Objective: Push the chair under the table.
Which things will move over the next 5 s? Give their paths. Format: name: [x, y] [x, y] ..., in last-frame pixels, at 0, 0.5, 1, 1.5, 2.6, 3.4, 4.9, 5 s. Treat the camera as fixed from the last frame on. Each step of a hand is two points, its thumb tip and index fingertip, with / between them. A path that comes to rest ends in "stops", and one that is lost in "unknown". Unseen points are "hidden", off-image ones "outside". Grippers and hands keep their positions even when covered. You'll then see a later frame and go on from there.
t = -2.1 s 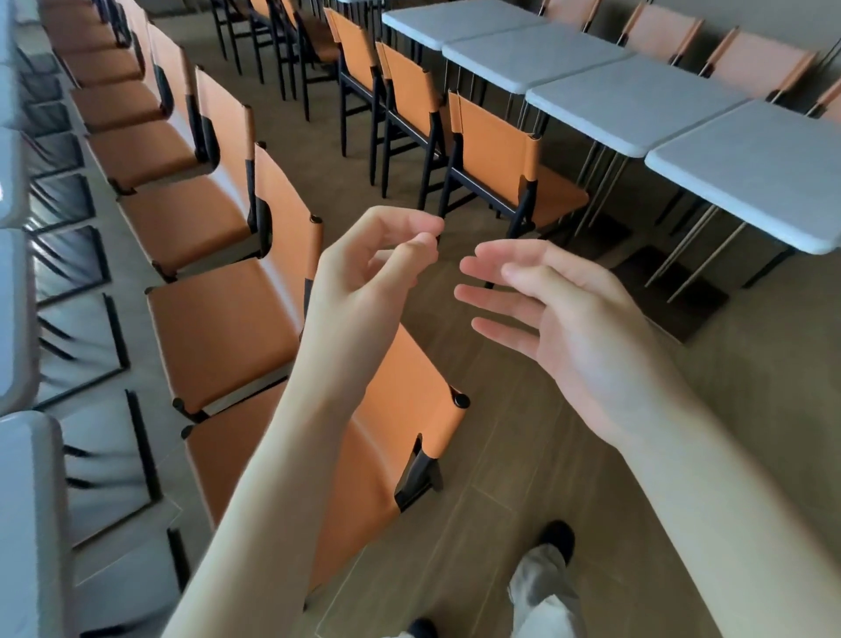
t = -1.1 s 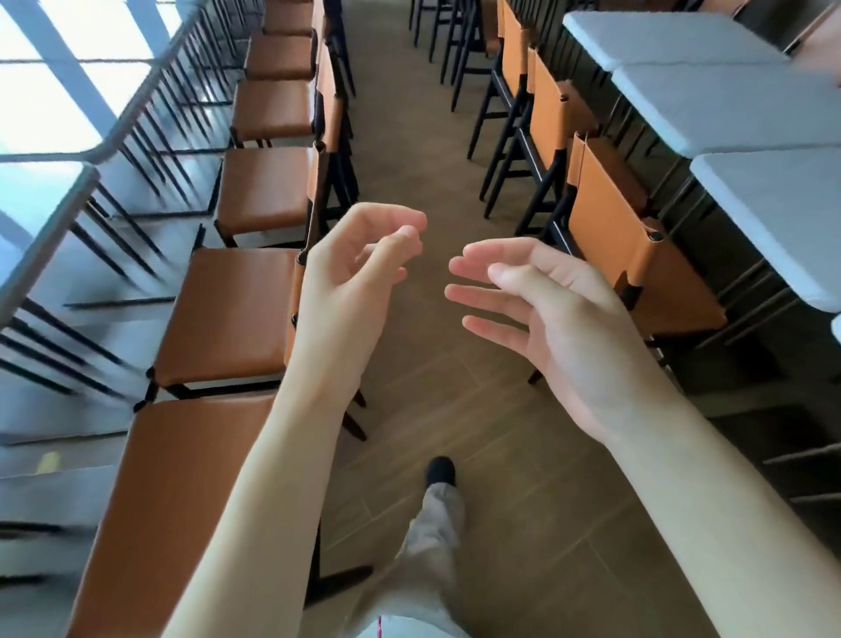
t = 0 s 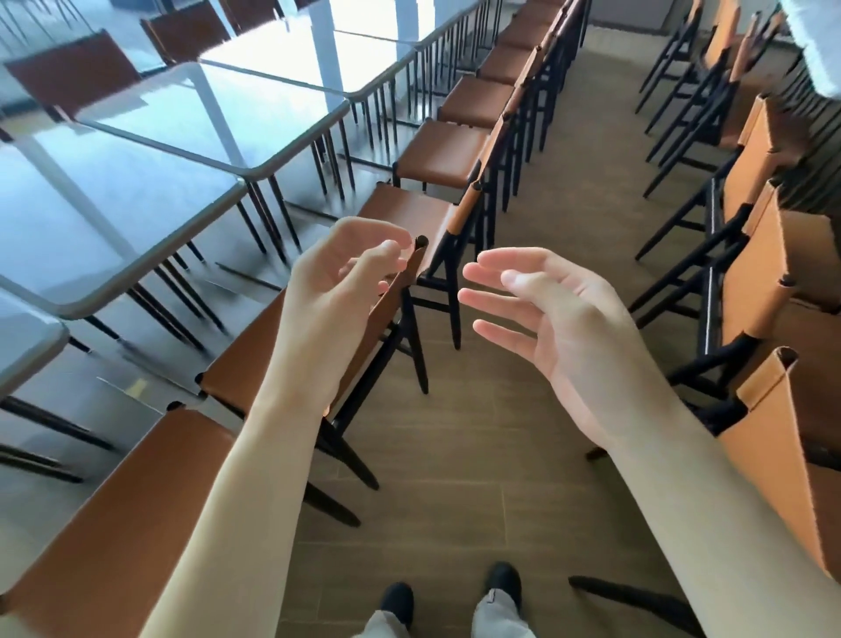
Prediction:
grey stone-top table: [99, 210] [99, 210] [99, 210] [99, 210] [99, 210] [99, 210] [122, 203] [125, 205]
left hand: [393, 242]/[413, 240] [439, 238]/[456, 227] [301, 228]/[310, 219] [160, 166]/[174, 162] [212, 134]/[217, 131] [168, 250]/[140, 237] [132, 282]/[111, 244] [128, 282]/[110, 247]
right hand: [507, 275]/[478, 263] [540, 232]/[515, 226] [395, 201]/[372, 197] [239, 145]/[215, 145] [223, 111]/[208, 112] [184, 213]/[165, 200] [191, 230]/[157, 217] [191, 232]/[157, 217]

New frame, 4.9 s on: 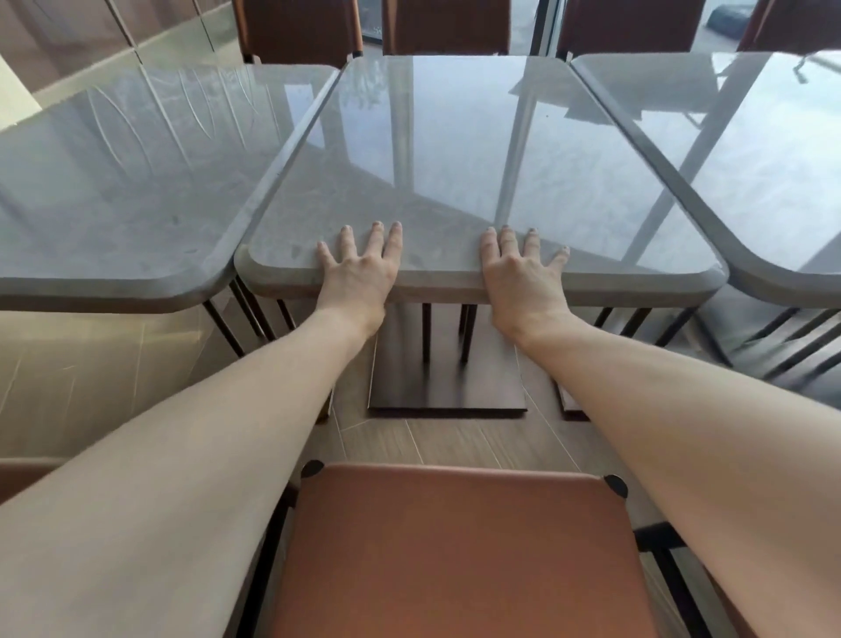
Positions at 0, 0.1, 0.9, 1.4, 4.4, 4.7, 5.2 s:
grey stone-top table: [131, 178] [131, 178] [131, 178] [131, 178] [125, 176] [104, 152] [104, 152]
left hand: [359, 291]/[391, 216] [356, 286]/[389, 219] [351, 304]/[385, 237] [374, 324]/[385, 247] [237, 244]/[141, 294] [286, 276]/[225, 251] unknown
right hand: [521, 285]/[497, 224] [518, 287]/[497, 224] [522, 307]/[501, 242] [516, 313]/[502, 247] [466, 272]/[484, 237] [474, 292]/[492, 270] unknown

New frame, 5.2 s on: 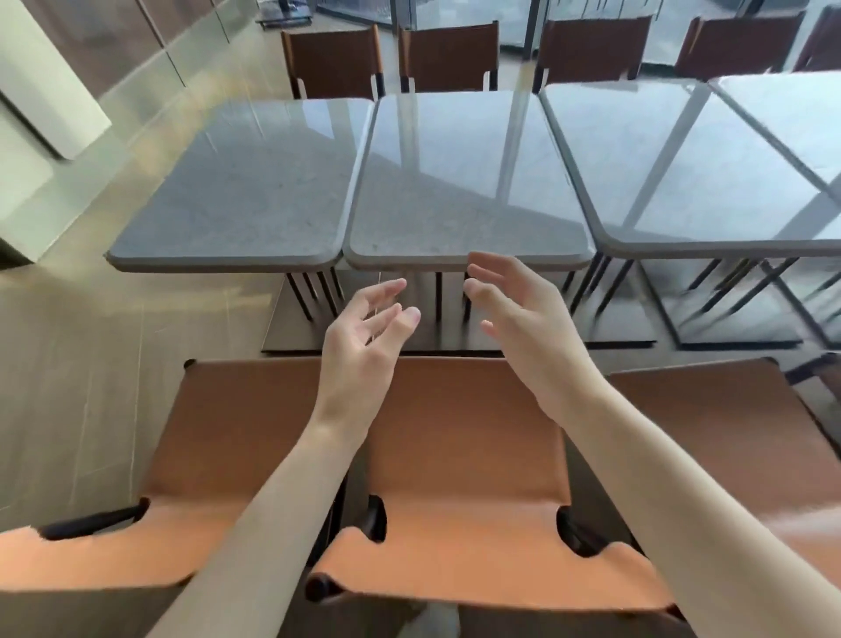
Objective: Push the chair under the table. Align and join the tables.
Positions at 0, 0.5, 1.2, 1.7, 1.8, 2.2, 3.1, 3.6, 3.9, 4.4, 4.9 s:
left hand: [414, 307]/[412, 279] [103, 614]/[136, 518] unknown
right hand: [467, 280]/[465, 248] [253, 542]/[252, 415] unknown

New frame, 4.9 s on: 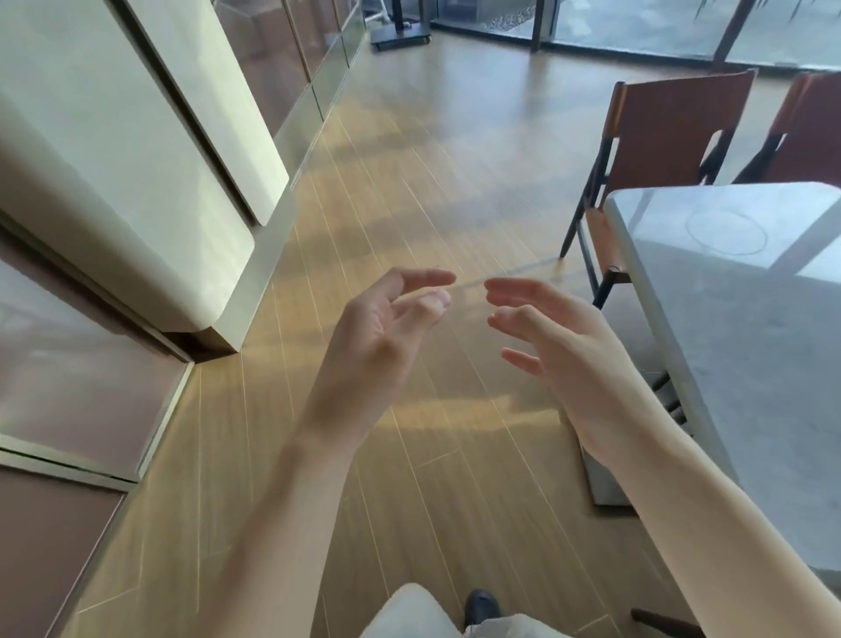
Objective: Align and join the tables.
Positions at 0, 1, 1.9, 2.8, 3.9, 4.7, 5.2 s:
left hand: [444, 290]/[462, 273] [363, 60]/[376, 59] outside outside outside outside outside
right hand: [497, 306]/[482, 272] [403, 72]/[397, 60] outside outside outside outside outside

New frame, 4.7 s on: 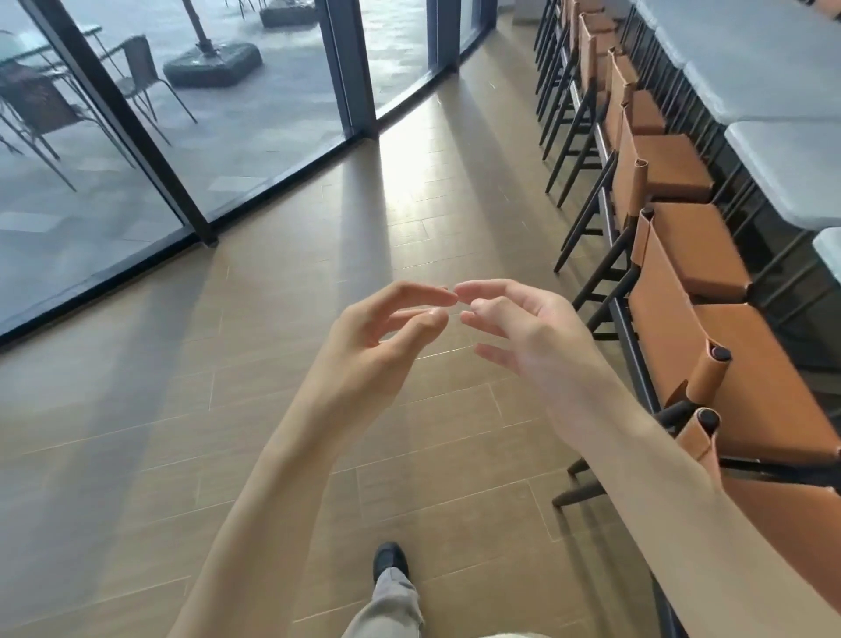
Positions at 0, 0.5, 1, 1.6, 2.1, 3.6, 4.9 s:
grey stone-top table: [795, 171] [795, 171] [795, 171] [795, 171] [795, 171] outside outside
grey stone-top table: [830, 250] [830, 250] [830, 250] [830, 250] [830, 250] [830, 250] outside
left hand: [441, 311]/[462, 299] [468, 186]/[487, 182] [654, 134]/[678, 133] [808, 134]/[830, 139] outside outside outside
right hand: [476, 295]/[453, 287] [501, 197]/[487, 185] [681, 140]/[668, 127] [828, 148]/[824, 136] outside outside outside

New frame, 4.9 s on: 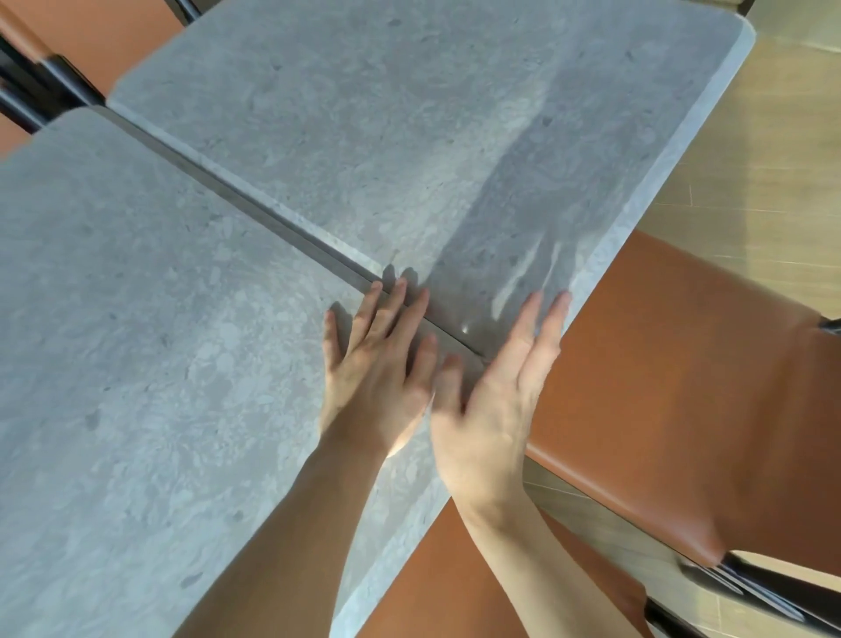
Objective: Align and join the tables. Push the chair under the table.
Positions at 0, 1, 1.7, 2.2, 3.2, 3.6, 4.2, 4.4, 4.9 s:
grey stone-top table: [158, 381] [53, 440] stops
grey stone-top table: [434, 145] [430, 85] stops
left hand: [428, 336]/[423, 282] outside/[189, 605] unknown
right hand: [461, 353]/[533, 294] [471, 441]/[373, 363] unknown

